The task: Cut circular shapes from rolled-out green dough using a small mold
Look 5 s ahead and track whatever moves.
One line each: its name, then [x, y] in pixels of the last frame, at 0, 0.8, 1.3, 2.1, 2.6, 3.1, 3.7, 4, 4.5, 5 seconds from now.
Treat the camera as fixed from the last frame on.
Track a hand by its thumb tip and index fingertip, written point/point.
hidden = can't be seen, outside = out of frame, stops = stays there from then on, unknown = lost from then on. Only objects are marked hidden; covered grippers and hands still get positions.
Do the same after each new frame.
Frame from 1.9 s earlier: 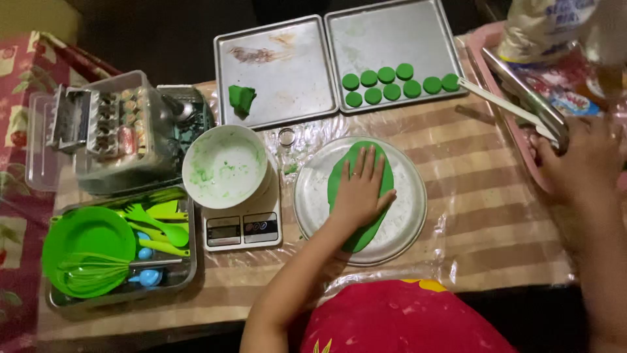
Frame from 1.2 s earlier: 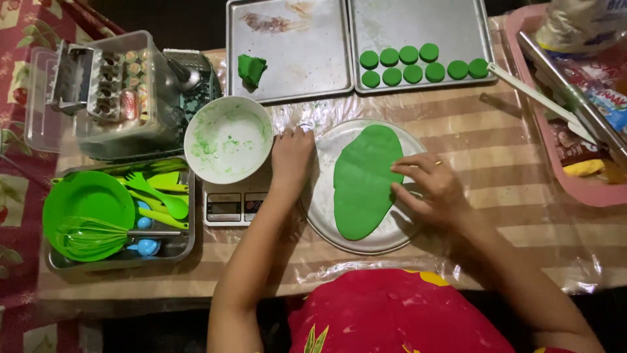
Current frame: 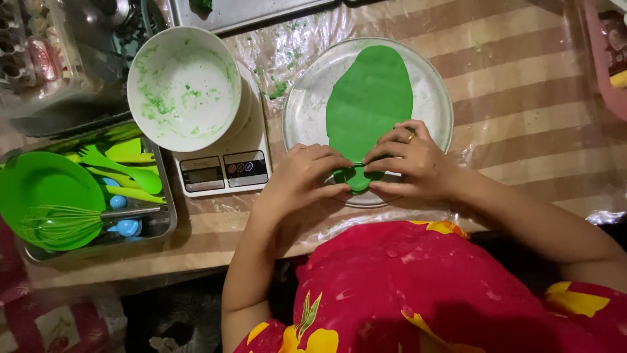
left hand: [350, 188]/[351, 167] [353, 190]/[355, 173] [350, 193]/[350, 176] [357, 188]/[354, 181] [356, 191]/[352, 172] [352, 190]/[351, 174] [345, 170]/[343, 156] [339, 161]/[339, 147] [337, 157]/[336, 144] [340, 158]/[339, 149]
right hand: [368, 183]/[365, 170] [374, 179]/[371, 172] [376, 176]/[374, 173] [373, 184]/[371, 172] [369, 189]/[364, 169] [368, 191]/[365, 172] [354, 194]/[351, 173] [351, 197]/[350, 176] [352, 196]/[349, 175] [351, 194]/[348, 183]

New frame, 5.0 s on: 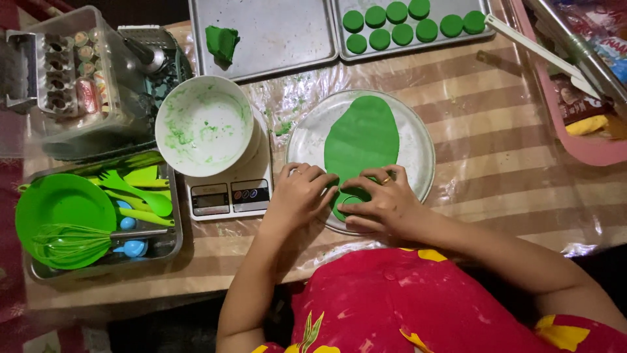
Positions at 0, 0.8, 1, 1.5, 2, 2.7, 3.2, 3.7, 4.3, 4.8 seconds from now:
left hand: [335, 187]/[335, 179] [335, 184]/[334, 179] [338, 186]/[347, 173] [342, 192]/[349, 165] [354, 226]/[347, 165] [355, 226]/[348, 165] [355, 226]/[347, 164] [355, 226]/[347, 164] [355, 216]/[346, 210] [350, 199]/[349, 190]
right hand: [345, 219]/[342, 209] [347, 218]/[344, 201] [346, 219]/[344, 202] [345, 217]/[344, 201] [346, 218]/[344, 201] [348, 215]/[346, 197] [347, 219]/[345, 198] [349, 220]/[350, 199] [357, 211]/[353, 202] [353, 220]/[352, 190]

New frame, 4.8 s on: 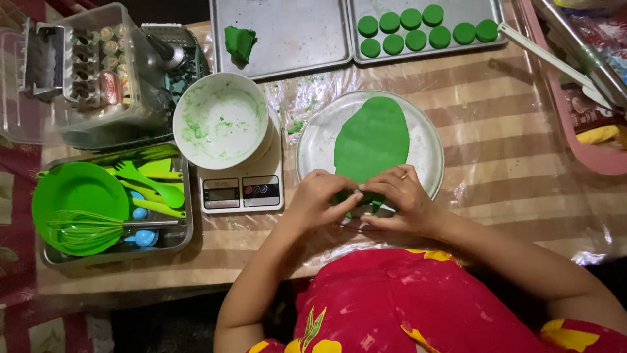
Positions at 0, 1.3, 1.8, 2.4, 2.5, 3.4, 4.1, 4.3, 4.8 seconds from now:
left hand: [360, 198]/[359, 189] [362, 198]/[370, 174] [367, 206]/[372, 177] [369, 209]/[370, 179] [370, 208]/[370, 178] [365, 204]/[370, 175] stops
right hand: [362, 218]/[361, 189] [368, 205]/[371, 177] [370, 205]/[375, 178] stops

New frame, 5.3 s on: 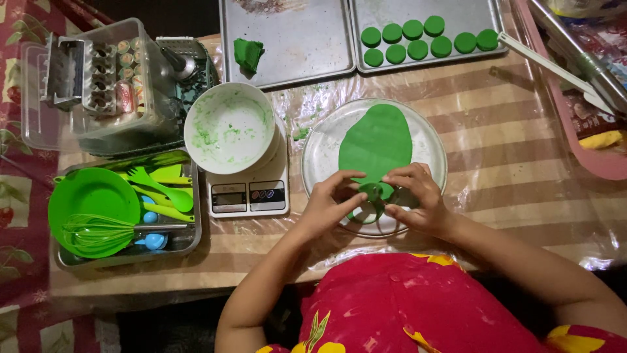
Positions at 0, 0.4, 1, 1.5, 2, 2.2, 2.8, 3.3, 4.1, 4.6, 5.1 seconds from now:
green dough disc: [370, 191] [341, 169] [343, 170] [344, 172] [358, 179] [363, 184] [375, 197] stops
left hand: [364, 198]/[362, 175] [342, 178]/[337, 158] [341, 177]/[336, 159] [344, 177]/[337, 157] [359, 188]/[355, 168] [361, 190]/[358, 175] [374, 202]/[375, 193] [375, 202]/[375, 191] [370, 200]/[373, 192] [369, 201]/[373, 186] [372, 201]/[373, 183]
right hand: [385, 209]/[385, 179] [382, 206]/[382, 178] [382, 205]/[381, 178] [379, 204]/[379, 177] [375, 200]/[377, 175] [377, 201]/[377, 176] [381, 200]/[382, 194] [379, 203]/[381, 194] [384, 196]/[383, 189] stops

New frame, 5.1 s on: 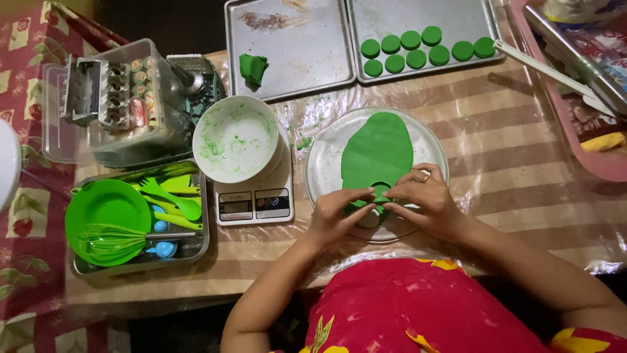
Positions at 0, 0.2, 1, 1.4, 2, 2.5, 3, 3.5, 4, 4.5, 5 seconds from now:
green dough disc: [379, 199] [379, 199] [380, 200] [380, 202] [382, 202] [381, 202] [448, 153] [464, 19] [457, 29] [452, 33] [450, 33]
left hand: [373, 206]/[373, 189] [371, 203]/[368, 185] [374, 206]/[373, 200] [374, 208]/[373, 200] [371, 206]/[372, 195] [374, 208]/[372, 190] [339, 186]/[338, 177] [339, 184]/[340, 173] [337, 184]/[342, 177] [337, 184]/[339, 175] [367, 213]/[364, 189]
right hand: [386, 204]/[385, 196] [387, 203]/[386, 195] [388, 205]/[388, 198] [384, 208]/[385, 198] [386, 207]/[386, 197] [387, 206]/[386, 196] [459, 148]/[454, 126] [472, 13]/[471, 2] [470, 26]/[462, 18] [445, 44]/[452, 21] [409, 56]/[415, 34]

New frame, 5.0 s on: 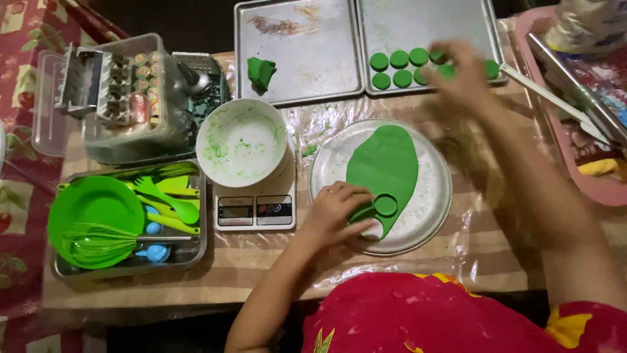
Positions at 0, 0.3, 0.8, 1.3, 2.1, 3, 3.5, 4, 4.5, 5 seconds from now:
small metal ring cutter: [385, 205] [380, 199] [368, 199] [363, 203] stops
left hand: [374, 223]/[372, 198] [382, 217]/[382, 208] [360, 202]/[362, 199] [360, 216]/[361, 202] [354, 205]/[354, 195] [353, 206]/[351, 203] [349, 206]/[350, 202] [359, 211]/[355, 198] stops
right hand: [422, 70]/[429, 49] [391, 195]/[384, 165] [388, 195]/[383, 175] [383, 202]/[379, 186] [377, 205]/[374, 196] [374, 207]/[372, 198] [375, 205]/[371, 197] [372, 208]/[370, 196] stops

